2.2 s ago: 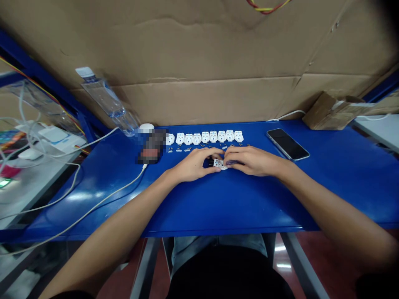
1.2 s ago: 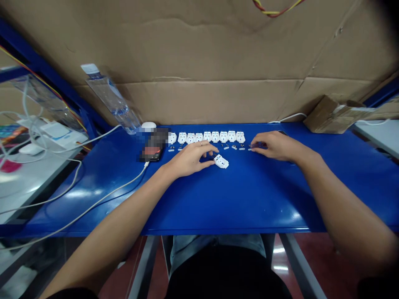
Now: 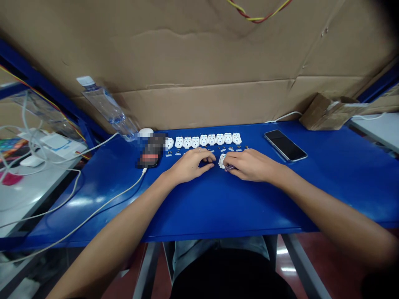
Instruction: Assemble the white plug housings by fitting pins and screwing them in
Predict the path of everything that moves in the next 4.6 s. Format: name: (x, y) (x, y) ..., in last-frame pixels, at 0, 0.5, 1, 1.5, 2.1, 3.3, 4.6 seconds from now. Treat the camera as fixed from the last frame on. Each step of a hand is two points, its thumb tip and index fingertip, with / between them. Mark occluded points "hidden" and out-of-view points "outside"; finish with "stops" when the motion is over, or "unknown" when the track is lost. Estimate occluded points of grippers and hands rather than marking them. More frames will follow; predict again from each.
white plug housing: (223, 161) (222, 162) (246, 137) stops
small purple screwdriver: (231, 168) (230, 169) (255, 142) (251, 147) hidden (257, 161) (257, 161)
left hand: (212, 164)/(216, 163) (212, 164)/(216, 163) (213, 164)/(216, 163) (214, 165)/(217, 164) (219, 185)/(218, 159) (219, 188)/(218, 157) (212, 182)/(216, 159)
right hand: (231, 168)/(228, 168) (229, 169)/(225, 171) (250, 142)/(249, 143) (250, 149)/(242, 147) (224, 181)/(216, 155) (217, 192)/(213, 157) (218, 188)/(212, 158)

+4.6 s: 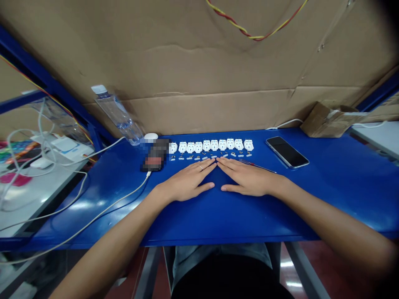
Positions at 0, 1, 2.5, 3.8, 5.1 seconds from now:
white plug housing: (173, 147) (173, 147) (173, 147) (210, 175) (212, 176)
small purple screwdriver: (259, 167) (259, 167) (259, 167) (245, 161) (244, 160)
left hand: (215, 186)/(219, 163) (215, 187)/(219, 164) (213, 182)/(218, 164) (208, 183)/(208, 187) (175, 156)/(176, 160)
right hand: (220, 192)/(214, 163) (220, 192)/(215, 162) (219, 191)/(216, 162) (246, 162)/(248, 164) (244, 161)/(244, 161)

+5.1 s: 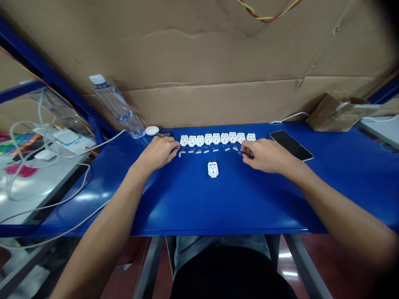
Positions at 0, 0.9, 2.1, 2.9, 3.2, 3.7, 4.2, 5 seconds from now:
small purple screwdriver: (246, 154) (236, 145) (236, 149) (234, 148) (234, 149) (233, 148) (231, 152) (227, 157)
small white clamp strip: hidden hidden hidden (182, 159) (186, 162) (209, 171) hidden hidden
left hand: (175, 149)/(177, 154) (216, 167)/(214, 165) (201, 158)/(199, 152) (180, 159)/(181, 161) (183, 163)/(184, 164) (209, 172)/(212, 174) (212, 172)/(215, 174) (212, 175)/(215, 176)
right hand: (246, 155)/(246, 156) (239, 145)/(239, 132) (239, 154)/(236, 138) (239, 152)/(235, 137) (238, 153)/(233, 138) (238, 151)/(235, 136) (234, 157)/(228, 144) (229, 165)/(221, 147)

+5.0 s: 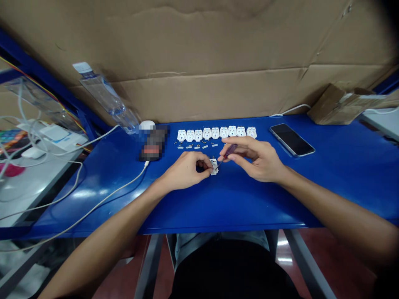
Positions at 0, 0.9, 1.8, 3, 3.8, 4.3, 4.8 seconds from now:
small purple screwdriver: (228, 152) (219, 142) stops
right hand: (230, 160)/(221, 142) (219, 147)/(209, 132) (219, 147)/(208, 131) (216, 149)/(215, 135) (220, 147)/(210, 138) (216, 150)/(211, 138) (217, 150)/(215, 140)

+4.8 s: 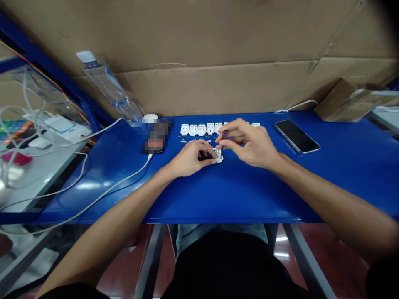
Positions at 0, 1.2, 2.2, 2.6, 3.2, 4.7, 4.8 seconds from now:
small purple screwdriver: (222, 139) (226, 136) (234, 133) (237, 132) (235, 132) (224, 142) (223, 142)
left hand: (216, 161)/(218, 159) (217, 161)/(218, 159) (176, 135)/(178, 138) (217, 152)/(213, 158) (217, 153)/(212, 158) (214, 161)/(217, 158) (215, 161)/(217, 159)
right hand: (221, 143)/(219, 134) (222, 141)/(224, 132) (230, 134)/(234, 126) (234, 131)/(237, 124) (231, 137)/(233, 126) (225, 146)/(213, 129) (223, 148)/(212, 130)

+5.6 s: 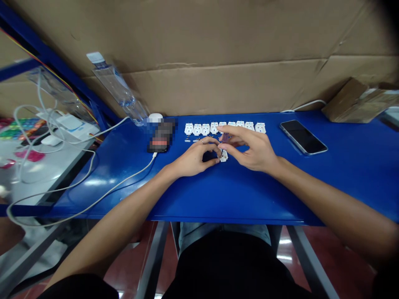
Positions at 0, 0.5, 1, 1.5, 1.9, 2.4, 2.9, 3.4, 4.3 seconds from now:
white plug housing: (224, 155) (224, 155) (224, 155) (224, 155) (225, 156) (224, 155) (221, 154) (186, 128) (180, 129)
small purple screwdriver: (226, 140) (225, 139) (226, 139) (225, 139) (226, 140) (228, 139) (226, 142) (239, 128) (238, 130)
left hand: (219, 160)/(221, 158) (219, 160)/(221, 159) (220, 160)/(222, 159) (221, 161)/(222, 159) (220, 160)/(222, 159) (221, 160)/(222, 159) (225, 163)/(220, 161) (189, 135)/(188, 122) (181, 135)/(182, 126)
right hand: (224, 147)/(216, 128) (224, 143)/(215, 126) (223, 143)/(217, 127) (223, 145)/(215, 131) (223, 144)/(216, 131) (220, 142)/(226, 135) (221, 144)/(224, 140) (235, 125)/(240, 120) (231, 131)/(234, 126)

